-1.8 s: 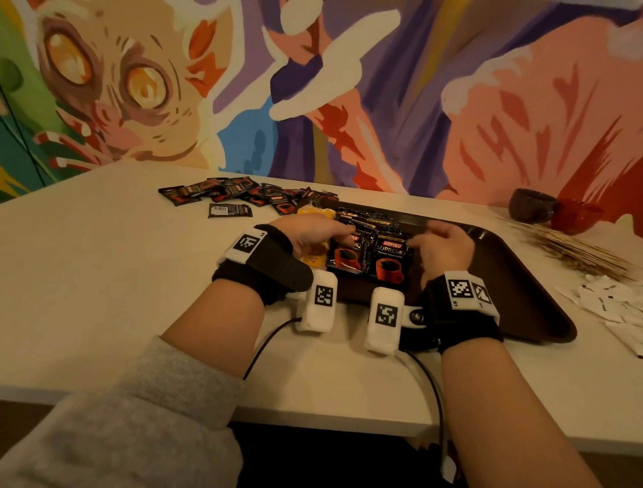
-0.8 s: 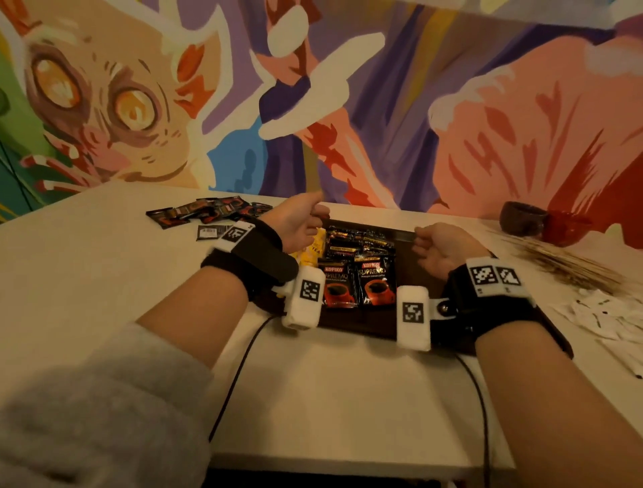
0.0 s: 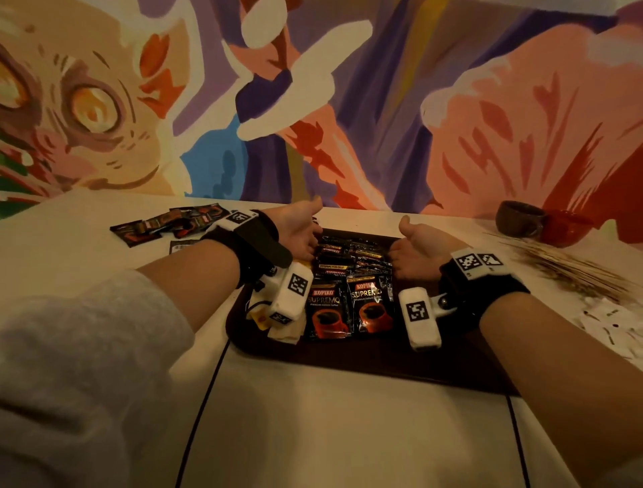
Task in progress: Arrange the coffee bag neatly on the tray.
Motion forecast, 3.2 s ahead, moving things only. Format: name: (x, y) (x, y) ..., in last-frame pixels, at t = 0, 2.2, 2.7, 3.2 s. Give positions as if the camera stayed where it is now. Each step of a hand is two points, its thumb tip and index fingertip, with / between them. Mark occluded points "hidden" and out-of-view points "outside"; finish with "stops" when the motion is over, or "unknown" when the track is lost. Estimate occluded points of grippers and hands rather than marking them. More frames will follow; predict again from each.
left hand: (322, 202)/(324, 239) (333, 278)/(338, 241) (337, 286)/(339, 247) (335, 280)/(335, 257)
right hand: (395, 221)/(372, 261) (362, 306)/(374, 289) (366, 298)/(372, 284) (376, 302)/(373, 290)

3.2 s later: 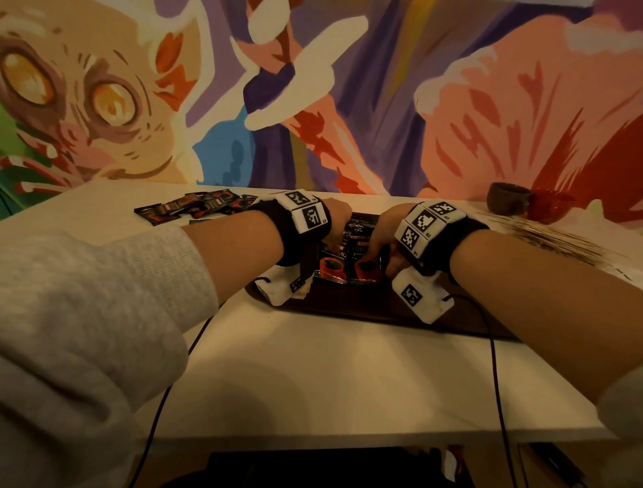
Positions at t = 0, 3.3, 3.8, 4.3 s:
bunch of black coffee sachets: (193, 206) (225, 192) (237, 145) (314, 163)
left hand: (338, 247)/(339, 228) (224, 205)/(213, 194) (191, 96)/(227, 126) (313, 130)/(341, 149)

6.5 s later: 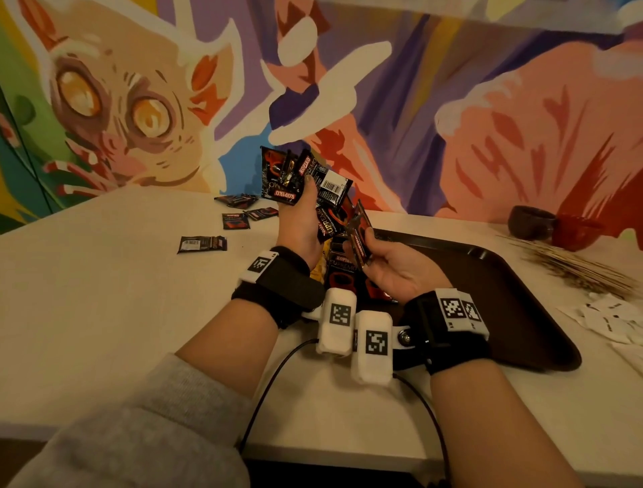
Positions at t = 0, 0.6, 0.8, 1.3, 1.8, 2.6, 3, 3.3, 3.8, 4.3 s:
bunch of black coffee sachets: (311, 191) (324, 193) (312, 187) (352, 214) (357, 220) (357, 223) (358, 220) (352, 208) (369, 211) (385, 221)
left hand: (314, 180)/(311, 180) (323, 174)/(320, 176) (313, 173)/(318, 171) (350, 213)/(356, 213) (360, 209)/(365, 212) (349, 197)/(369, 212) (353, 212)/(357, 214) (351, 210)/(350, 203) (360, 242)/(365, 222) (365, 224)/(378, 219)
right hand: (359, 230)/(349, 221) (365, 224)/(361, 216) (371, 221)/(365, 213) (392, 217)/(381, 204) (377, 227)/(369, 216) (383, 230)/(370, 220) (390, 223)/(379, 214) (404, 218)/(396, 209) (390, 214)/(378, 202) (406, 218)/(401, 206)

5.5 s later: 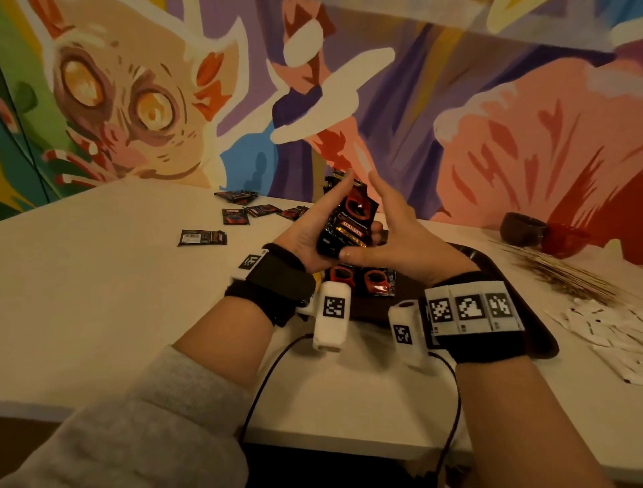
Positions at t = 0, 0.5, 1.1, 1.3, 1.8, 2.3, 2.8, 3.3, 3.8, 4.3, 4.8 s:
bunch of black coffee sachets: (349, 216) (348, 226) (335, 202) (309, 196) (308, 207) (312, 221) (316, 242) (317, 247) (320, 249) (324, 240) (330, 238)
black coffee sachet with red cup: hidden hidden (358, 193) (337, 195) (352, 202) (373, 261) (352, 264) (349, 256) (347, 263) (341, 281) (341, 281)
left hand: (355, 175)/(380, 196) (359, 181)/(382, 201) (337, 200)/(349, 193) (325, 197)/(328, 188) (332, 213)/(328, 199) (327, 224)/(333, 224) (329, 244)/(338, 242) (331, 249)/(335, 245) (334, 249)/(339, 249) (338, 238)/(343, 237) (347, 227)/(356, 230)
right hand: (341, 248)/(369, 170) (326, 261)/(346, 173) (339, 193)/(378, 147) (349, 199)/(344, 216) (366, 221)/(365, 212) (379, 227)/(367, 213) (351, 248)/(346, 229) (363, 253)/(356, 226) (367, 265)/(356, 253) (365, 247)/(358, 238) (350, 244)/(353, 238)

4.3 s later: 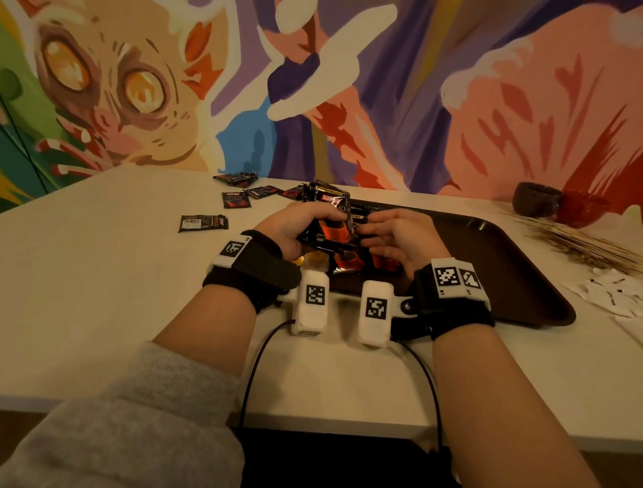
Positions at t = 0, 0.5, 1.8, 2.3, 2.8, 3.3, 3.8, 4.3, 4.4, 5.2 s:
bunch of black coffee sachets: (329, 218) (335, 216) (318, 233) (319, 231) (328, 214) (323, 209) (332, 214) (331, 217) (331, 218) (344, 218)
black coffee sachet with red cup: (336, 219) (346, 218) (353, 243) (351, 269) stops
black coffee sachet with red cup: hidden hidden hidden hidden (343, 214) (372, 219) (374, 218) (394, 250) (394, 253) (388, 260)
black coffee sachet with red cup: hidden hidden hidden hidden hidden (326, 218) (337, 221) (336, 228) (335, 228) (353, 225)
left hand: (343, 216)/(348, 215) (352, 203)/(362, 206) (332, 241)/(345, 239) (333, 241)/(345, 235) (350, 217)/(358, 209) (347, 187)/(354, 197) (353, 227)/(362, 208) (354, 203)/(357, 206) (355, 202)/(358, 206) (351, 180)/(365, 203)
right hand: (371, 224)/(365, 216) (356, 222)/(359, 215) (378, 229)/(374, 230) (383, 220)/(386, 214) (358, 215)/(357, 214) (382, 221)/(387, 192) (376, 213)/(387, 188) (399, 249)/(399, 243) (398, 253)/(400, 248) (402, 197)/(401, 213)

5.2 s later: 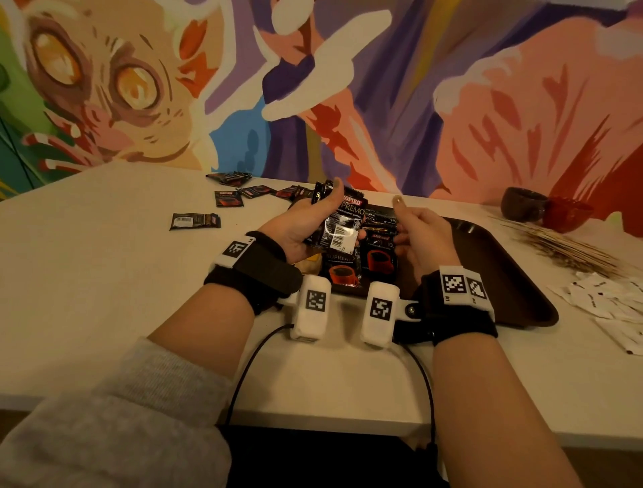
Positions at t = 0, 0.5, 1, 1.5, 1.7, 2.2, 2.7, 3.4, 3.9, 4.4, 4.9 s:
bunch of black coffee sachets: (337, 218) (332, 208) (333, 203) (325, 202) (325, 202) (337, 226) (339, 254) (342, 217) (340, 219) (333, 221) (332, 219)
black coffee sachet with red cup: (345, 225) (341, 216) (371, 206) (366, 209) (364, 220) (385, 257) (381, 256) (381, 266) (381, 266) (381, 266) hidden
black coffee sachet with red cup: hidden hidden hidden (327, 209) (327, 212) (338, 232) (342, 257) (350, 223) (354, 223) (366, 225) (381, 266)
left hand: (343, 181)/(357, 204) (340, 174)/(348, 195) (355, 208)/(357, 202) (348, 204)/(348, 194) (350, 208)/(347, 194) (350, 223)/(362, 219) (359, 247)/(373, 248) (364, 219)/(370, 208) (363, 210)/(371, 209) (358, 192)/(366, 207) (341, 209)/(350, 206)
right hand: (394, 199)/(392, 215) (345, 218)/(351, 214) (361, 224)/(350, 217) (374, 199)/(354, 210) (379, 197)/(369, 204) (391, 253)/(395, 247) (391, 254)/(397, 248) (370, 215)/(368, 217) (374, 226)/(380, 219) (376, 229)/(378, 224) (393, 265)/(394, 264)

